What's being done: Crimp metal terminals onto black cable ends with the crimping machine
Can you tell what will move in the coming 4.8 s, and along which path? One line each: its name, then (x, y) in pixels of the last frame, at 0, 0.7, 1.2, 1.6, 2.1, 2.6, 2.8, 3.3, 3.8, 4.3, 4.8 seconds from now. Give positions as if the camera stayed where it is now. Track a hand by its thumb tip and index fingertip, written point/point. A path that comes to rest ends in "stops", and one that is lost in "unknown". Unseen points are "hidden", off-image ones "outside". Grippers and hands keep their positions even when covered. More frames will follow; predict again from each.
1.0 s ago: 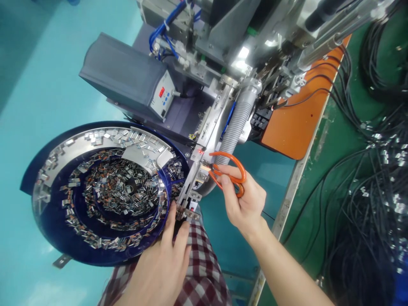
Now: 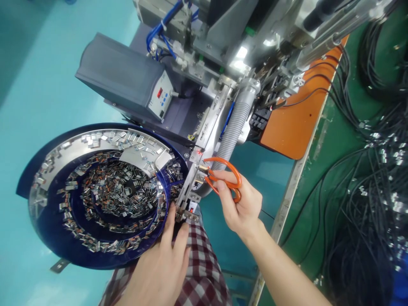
orange-handled scissors: (221, 177) (225, 175) (225, 172) (225, 170) (226, 166) (222, 172) (222, 174) (216, 190) (214, 197) (216, 237) (196, 249)
left hand: (181, 243)/(185, 225) (181, 243)/(185, 226) (181, 242)/(185, 226) (181, 242)/(185, 226) (181, 243)/(185, 226) (182, 244)/(186, 226) (182, 243)/(186, 225) (182, 245)/(186, 228) (183, 246)/(187, 227) (174, 270)/(180, 247) (175, 269)/(180, 247)
right hand: (221, 183)/(216, 174) (224, 180)/(219, 172) (224, 178)/(219, 170) (224, 176)/(219, 167) (226, 170)/(219, 163) (222, 178)/(216, 170) (222, 180)/(217, 172) (216, 196)/(210, 189) (215, 205)/(208, 196) (217, 246)/(210, 237) (199, 258)/(188, 251)

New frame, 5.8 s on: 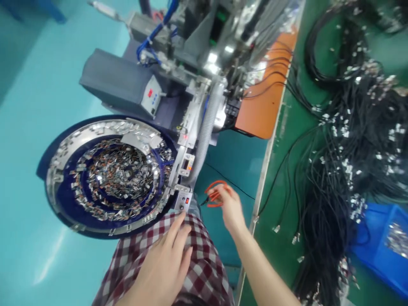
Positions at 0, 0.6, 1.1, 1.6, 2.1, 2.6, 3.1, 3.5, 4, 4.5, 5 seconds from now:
orange-handled scissors: (215, 195) (206, 165) (204, 165) (213, 187) (214, 223) (215, 233) (223, 206) (213, 179) (291, 202) (295, 200) (295, 200)
left hand: (184, 242)/(191, 227) (190, 233)/(194, 227) (194, 234)/(199, 226) (179, 251)/(186, 237) (173, 229)/(177, 204) (170, 227)/(175, 207) (176, 217)/(179, 204) (172, 241)/(179, 229) (23, 201)/(28, 199) (39, 138)/(77, 157) (46, 145)/(73, 151)
right hand: (220, 186)/(215, 191) (203, 163)/(204, 164) (201, 165)/(204, 165) (214, 181)/(210, 183) (213, 217)/(207, 216) (218, 229)/(208, 228) (234, 210)/(218, 206) (213, 175)/(207, 180) (282, 196)/(289, 197) (203, 178)/(180, 176) (208, 177)/(182, 175)

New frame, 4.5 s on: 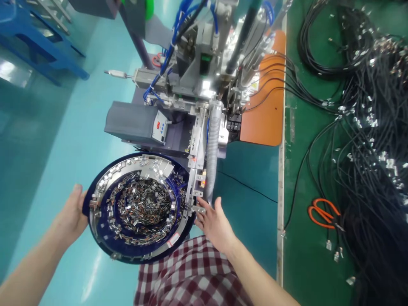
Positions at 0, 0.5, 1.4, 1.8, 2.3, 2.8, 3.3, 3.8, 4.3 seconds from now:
left hand: (84, 184)/(110, 191) (89, 188)/(107, 187) (90, 191)/(107, 185) (92, 190)/(108, 186) (92, 192)/(107, 186) (96, 189)/(108, 186) (93, 191)/(107, 186) (94, 189)/(107, 186) (91, 183)/(108, 186)
right hand: (217, 197)/(195, 197) (221, 196)/(197, 195) (221, 195)/(197, 194) (221, 195)/(196, 193) (221, 195)/(196, 193) (221, 194)/(197, 193) (221, 195)/(197, 193) (220, 194)/(196, 193) (323, 215)/(320, 205)

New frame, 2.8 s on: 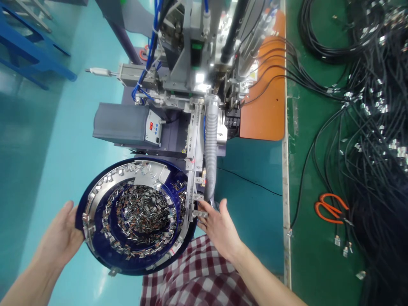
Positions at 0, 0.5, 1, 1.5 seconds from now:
orange-handled scissors: (333, 210) (333, 210) (333, 210) (344, 214)
left hand: (87, 203)/(101, 196) (84, 204)/(100, 196) (85, 202)/(100, 196) (81, 196)/(101, 197)
right hand: (224, 197)/(197, 196) (224, 197)/(198, 196) (222, 197)/(196, 197) (334, 212)/(329, 202)

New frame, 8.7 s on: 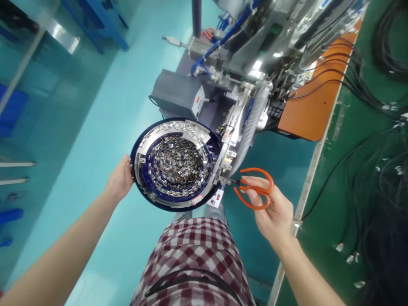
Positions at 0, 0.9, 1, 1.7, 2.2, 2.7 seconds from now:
orange-handled scissors: (251, 187) (229, 206) (230, 206) (233, 201) (233, 198) (240, 194)
left hand: (131, 154)/(142, 159) (132, 169)/(139, 168) (132, 165)/(138, 165) (131, 152)/(143, 155) (152, 142)/(156, 132) (156, 146)/(154, 131)
right hand: (249, 192)/(248, 182) (227, 210)/(224, 199) (227, 210)/(224, 199) (231, 206)/(229, 194) (232, 202)/(230, 191) (238, 200)/(236, 188)

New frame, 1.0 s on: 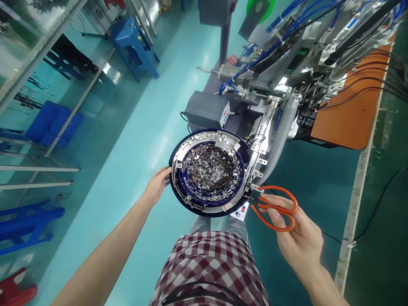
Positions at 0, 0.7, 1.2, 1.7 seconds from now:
orange-handled scissors: (272, 207) (275, 202) (275, 199) (282, 196)
left hand: (171, 168)/(175, 168) (172, 156)/(179, 159) (192, 147)/(195, 139) (195, 151)/(193, 138)
right hand: (269, 211)/(266, 200) (273, 207)/(270, 195) (273, 204)/(271, 192) (280, 202)/(277, 190)

